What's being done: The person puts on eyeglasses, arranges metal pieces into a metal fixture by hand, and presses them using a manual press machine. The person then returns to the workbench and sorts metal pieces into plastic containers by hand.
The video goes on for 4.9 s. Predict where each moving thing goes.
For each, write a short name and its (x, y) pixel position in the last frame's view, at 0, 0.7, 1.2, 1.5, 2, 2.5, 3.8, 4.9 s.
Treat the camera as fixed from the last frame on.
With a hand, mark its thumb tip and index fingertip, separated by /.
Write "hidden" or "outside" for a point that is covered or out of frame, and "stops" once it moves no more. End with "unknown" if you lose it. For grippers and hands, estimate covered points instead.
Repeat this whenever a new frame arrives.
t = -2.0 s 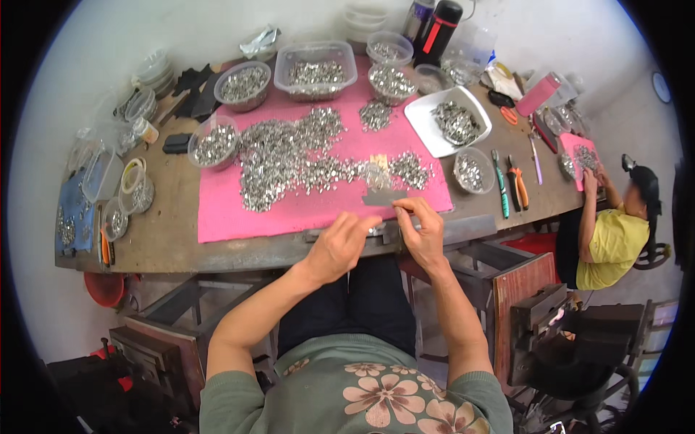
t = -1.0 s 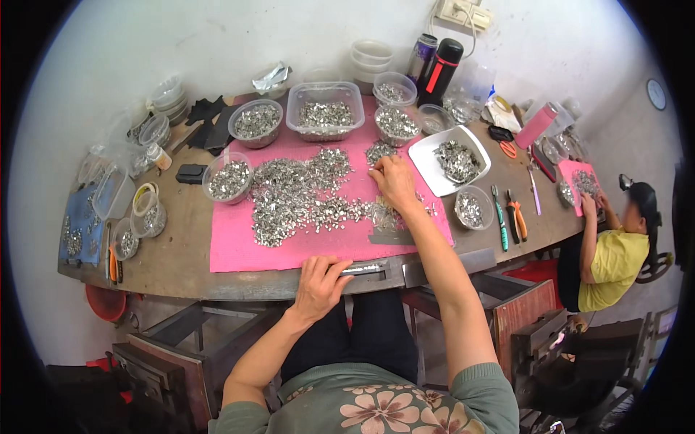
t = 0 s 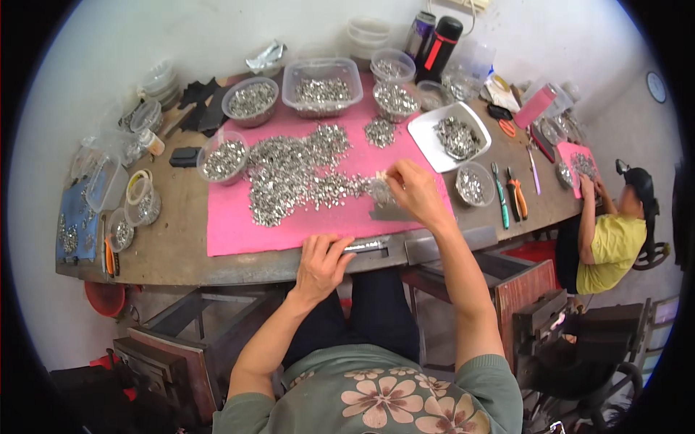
long dark metal fixture: (358, 247) (357, 247) (356, 245) (357, 245) (343, 248) stops
left hand: (351, 255)/(350, 239) (347, 253)/(346, 237) (348, 253)/(346, 237) (348, 252)/(346, 237) (318, 220)/(313, 198) (286, 157)/(285, 151) (301, 227)/(304, 221) (311, 236)/(310, 233)
right hand: (390, 180)/(394, 178) (399, 226)/(398, 221) (382, 241)/(381, 236) (381, 241)/(381, 236) (381, 224)/(377, 212) (303, 152)/(304, 149) (345, 221)/(349, 217) (352, 228)/(352, 223)

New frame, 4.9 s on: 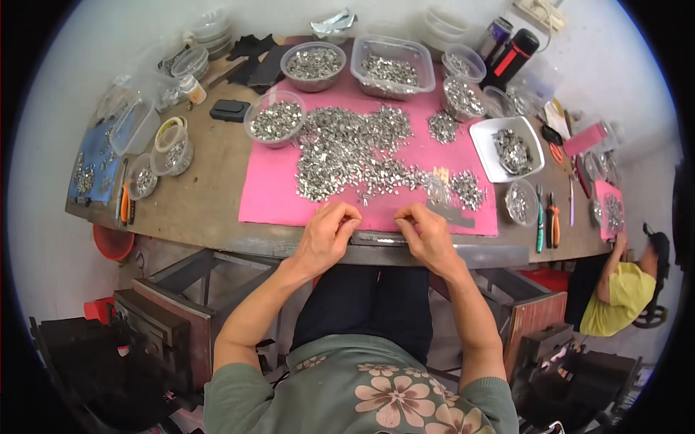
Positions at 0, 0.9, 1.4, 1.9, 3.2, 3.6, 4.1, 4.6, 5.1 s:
long dark metal fixture: (380, 239) (384, 243) (385, 255) (400, 245) (399, 245) (400, 241) (393, 246) (391, 247) (383, 245)
left hand: (356, 222)/(356, 219) (376, 239)/(376, 234) (379, 244)/(378, 240) (381, 242)/(381, 236) (375, 242)/(376, 238) (372, 240)/(374, 226) (313, 75)/(306, 60) (305, 64)/(304, 60) (357, 205)/(362, 198)
right hand: (399, 222)/(401, 217) (391, 241)/(392, 237) (394, 244)/(393, 240) (438, 235)/(435, 231) (428, 234)/(429, 228) (429, 232)/(429, 225) (428, 238)/(427, 233) (429, 238)/(426, 233) (420, 225)/(417, 219)

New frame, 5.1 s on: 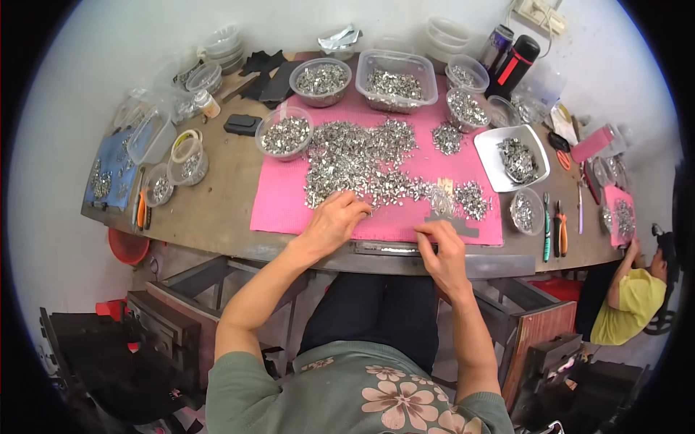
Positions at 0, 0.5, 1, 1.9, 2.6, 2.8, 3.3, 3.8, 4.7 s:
long dark metal fixture: (391, 248) (391, 248) (391, 248) (391, 248) (391, 248) (391, 248) (391, 248) (391, 248) (402, 261)
left hand: (363, 215)/(367, 207) (345, 218)/(347, 211) (331, 216)/(333, 211) (331, 219)/(329, 216) (333, 228)/(332, 224) (333, 227)/(332, 223) (332, 222)/(332, 219) (382, 246)/(383, 242) (392, 249)/(392, 244)
right hand: (423, 234)/(420, 228) (378, 216)/(376, 212) (381, 219)/(383, 216) (407, 242)/(407, 240) (400, 252)/(401, 249) (392, 237)/(391, 233) (379, 219)/(381, 216) (402, 229)/(403, 224) (405, 250)/(408, 246)

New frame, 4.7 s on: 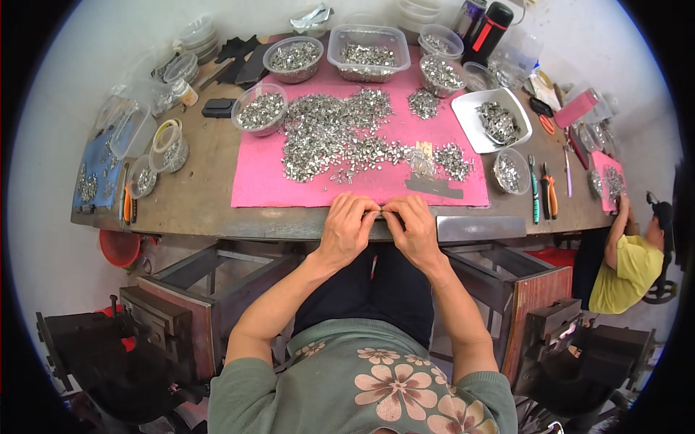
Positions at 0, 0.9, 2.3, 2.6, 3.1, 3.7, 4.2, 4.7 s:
left hand: (374, 213)/(373, 208) (377, 216)/(375, 210) (374, 215)/(375, 209) (364, 214)/(366, 203) (325, 191)/(321, 188) (323, 189)/(321, 187) (323, 189)/(321, 187) (373, 203)/(371, 201)
right hand: (387, 213)/(389, 208) (354, 180)/(348, 174) (392, 185)/(388, 181) (389, 189)/(382, 184) (392, 189)/(390, 186) (399, 198)/(400, 195) (392, 214)/(392, 210) (420, 201)/(418, 197)

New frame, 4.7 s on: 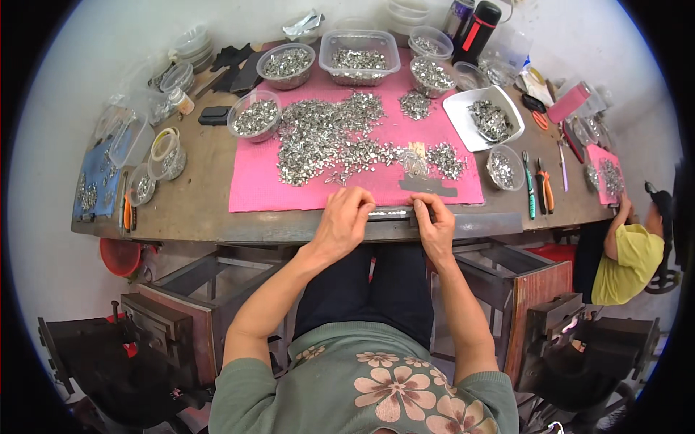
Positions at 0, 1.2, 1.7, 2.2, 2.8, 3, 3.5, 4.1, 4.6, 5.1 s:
long dark metal fixture: (382, 214) (386, 214) (410, 215) (413, 219) (386, 222) (452, 248) (584, 341) (583, 339) (582, 341) hidden
left hand: (367, 204)/(366, 202) (363, 201)/(360, 199) (379, 212)/(377, 208) (382, 214)/(381, 211) (340, 219)/(335, 196) (367, 219)/(369, 203) (553, 293)/(564, 287) (551, 320)/(562, 305) (527, 347)/(559, 316) unknown
right hand: (415, 201)/(412, 197) (417, 200)/(417, 194) (416, 199)/(414, 195) (414, 198)/(413, 193) (408, 228)/(414, 202) (429, 254)/(445, 231) (535, 345)/(546, 352) outside unknown

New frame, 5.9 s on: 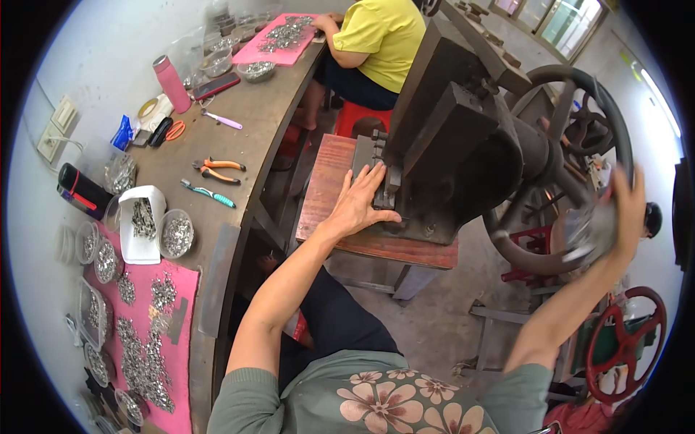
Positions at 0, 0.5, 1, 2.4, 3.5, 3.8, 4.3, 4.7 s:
long dark metal fixture: hidden (378, 182) (380, 196) (189, 369) (189, 373) (187, 393) stops
small flat gray metal plate: (177, 321) (177, 321) (177, 321) (177, 321) (174, 341) (186, 310) (189, 305) (190, 302)
large dark iron press handwheel: (556, 168) (552, 167) (560, 189) (476, 296) stops
right hand: (616, 165)/(613, 164) (612, 127)/(620, 108) (619, 148)/(625, 126) (207, 337)/(188, 327) (176, 325)/(169, 324) (186, 288)/(170, 282) (197, 287)/(188, 287) (196, 295)/(189, 297)

